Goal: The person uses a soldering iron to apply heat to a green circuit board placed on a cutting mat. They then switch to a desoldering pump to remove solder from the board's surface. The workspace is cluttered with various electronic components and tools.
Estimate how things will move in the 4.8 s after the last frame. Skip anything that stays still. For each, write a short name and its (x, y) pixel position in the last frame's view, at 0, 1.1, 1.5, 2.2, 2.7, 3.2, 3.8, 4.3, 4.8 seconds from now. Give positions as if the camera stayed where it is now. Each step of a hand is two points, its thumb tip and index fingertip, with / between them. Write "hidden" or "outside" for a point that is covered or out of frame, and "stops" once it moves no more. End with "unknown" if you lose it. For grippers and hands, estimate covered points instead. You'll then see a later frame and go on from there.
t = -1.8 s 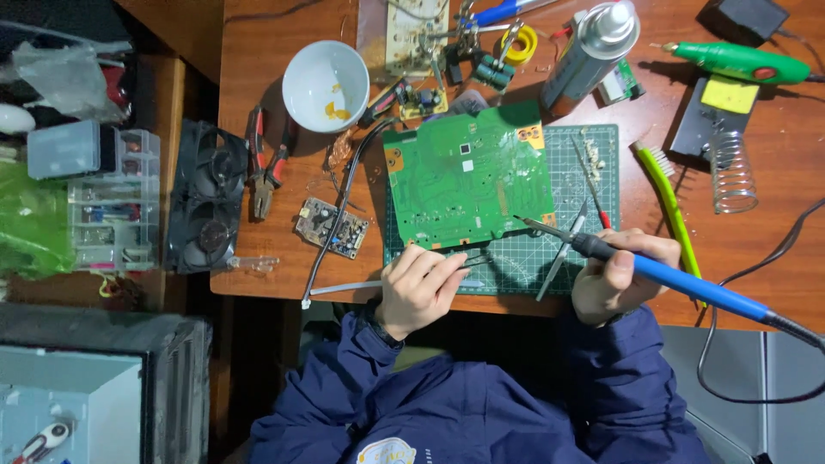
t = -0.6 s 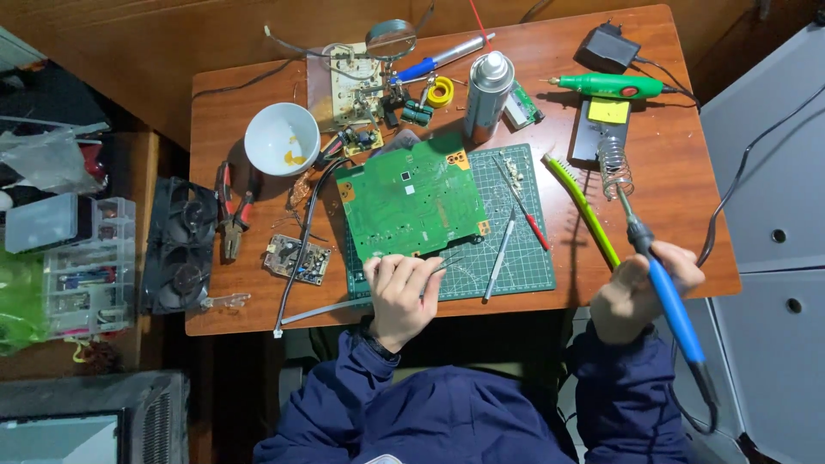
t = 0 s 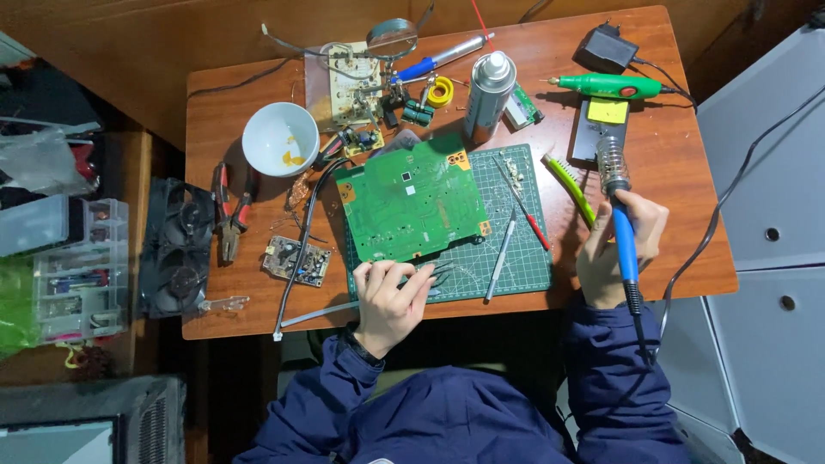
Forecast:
silver craft knife: (500, 256) (498, 253) (499, 258) (498, 251) (500, 246) (521, 238) (521, 287) (482, 285) (482, 284)
black tweezers: (428, 272) (404, 267) (411, 262) stops
left hand: (428, 274)/(430, 269) (419, 290)/(415, 283) (422, 287)/(419, 284) (428, 285)/(424, 284) stops
right hand: (611, 200)/(618, 189) (489, 250)/(500, 240) (502, 249)/(502, 239) (503, 240)/(506, 221) (509, 248)/(516, 223) (528, 242)/(524, 227) (493, 263)/(490, 262) (465, 277)/(463, 278) (466, 275)/(465, 275)

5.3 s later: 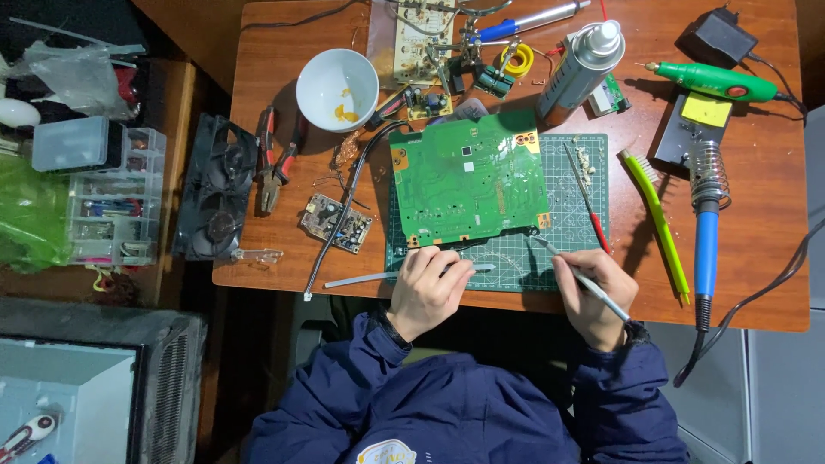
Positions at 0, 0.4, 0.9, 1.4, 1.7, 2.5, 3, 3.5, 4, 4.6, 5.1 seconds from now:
silver craft knife: (584, 280) (585, 281) (591, 285) (574, 286) (574, 292) (586, 295) (566, 297) (573, 297) (576, 283) (592, 310) (565, 297)
long gray flat strip: (393, 275) (394, 273) (394, 274) (394, 274) (394, 275) (393, 273) (396, 274) (395, 272) (394, 274) (409, 273) (413, 278)
left hand: (469, 268)/(467, 265) (471, 268)/(467, 265) (471, 269)/(467, 265) (471, 269)/(467, 265) (471, 268)/(467, 264) (471, 268)/(467, 265) (471, 268)/(467, 264) (472, 267)/(468, 263) (471, 268)/(468, 264) (482, 260)/(490, 258) (474, 262)/(499, 251)
right hand: (554, 253)/(556, 256) (554, 252)/(560, 255) (566, 252)/(569, 262) (555, 258)/(562, 264) (555, 262)/(562, 268) (554, 262)/(553, 260) (534, 270)/(545, 283) (546, 261)/(557, 275) (561, 250)/(567, 266) (560, 265)/(551, 274) (533, 263)/(540, 272)

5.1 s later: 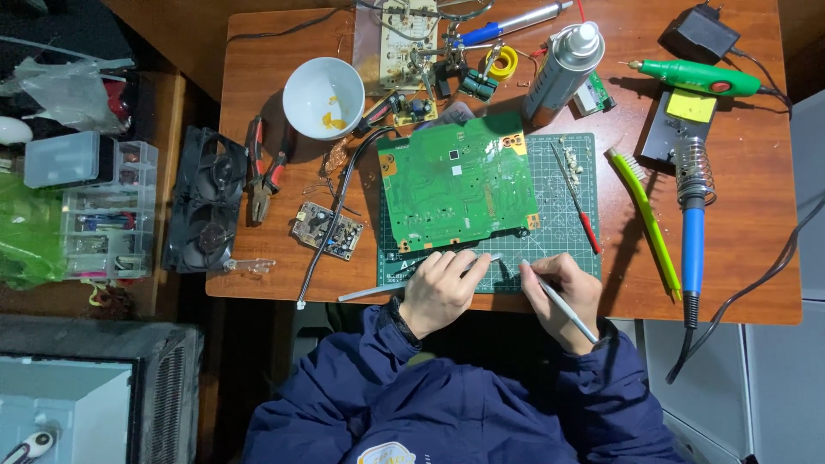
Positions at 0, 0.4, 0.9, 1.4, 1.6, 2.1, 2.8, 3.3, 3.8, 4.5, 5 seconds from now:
silver craft knife: (557, 299) (542, 305) (541, 301) (533, 305) (532, 307) (530, 308) (532, 307) (528, 309) (525, 310) (523, 307) (521, 304)
left hand: (466, 266)/(490, 254) (481, 263)/(489, 256) (484, 265)/(490, 254) stops
right hand: (524, 265)/(532, 274) (516, 266)/(526, 279) (515, 263)/(525, 279) (510, 268)/(520, 289) (507, 269)/(519, 290) (505, 272)/(516, 288) (507, 271)/(518, 289) (505, 272)/(518, 291) (503, 273)/(515, 288) (501, 272)/(512, 285) (500, 270)/(511, 283)

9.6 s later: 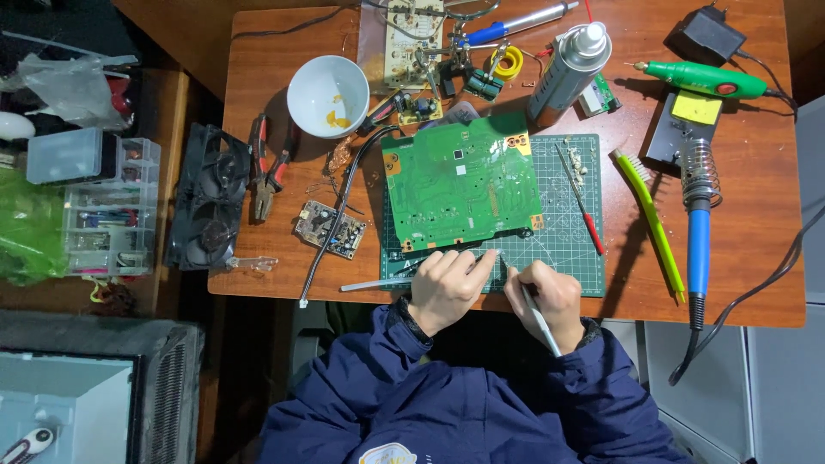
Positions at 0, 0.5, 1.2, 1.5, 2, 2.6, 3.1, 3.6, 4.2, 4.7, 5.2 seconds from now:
silver craft knife: (535, 309) (534, 305) (544, 296) (544, 298) (556, 298) (551, 304) (536, 305) (533, 308) stops
right hand: (514, 268)/(524, 291) (515, 267)/(525, 287) (528, 257)/(535, 272) (533, 260)/(538, 277) (540, 258)/(543, 281) (525, 263)/(529, 277) (513, 264)/(523, 282) (508, 271)/(519, 287) stops

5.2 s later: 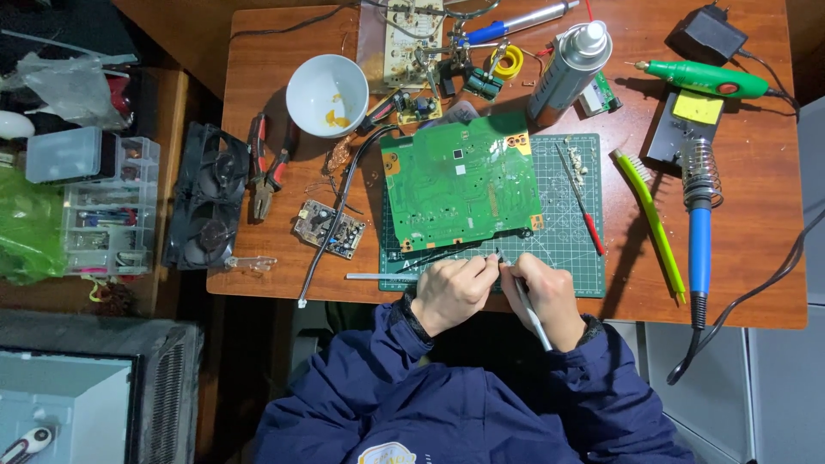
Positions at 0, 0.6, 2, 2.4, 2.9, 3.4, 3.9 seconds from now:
long gray flat strip: (415, 277) (417, 279) (415, 277) (415, 278) (415, 278) (390, 283) (379, 281)
left hand: (492, 273)/(494, 262) (495, 271)/(490, 268) (493, 271)/(492, 262) (495, 272)/(491, 262) (493, 271)/(491, 264) (468, 273)/(468, 267) (453, 273)/(464, 264)

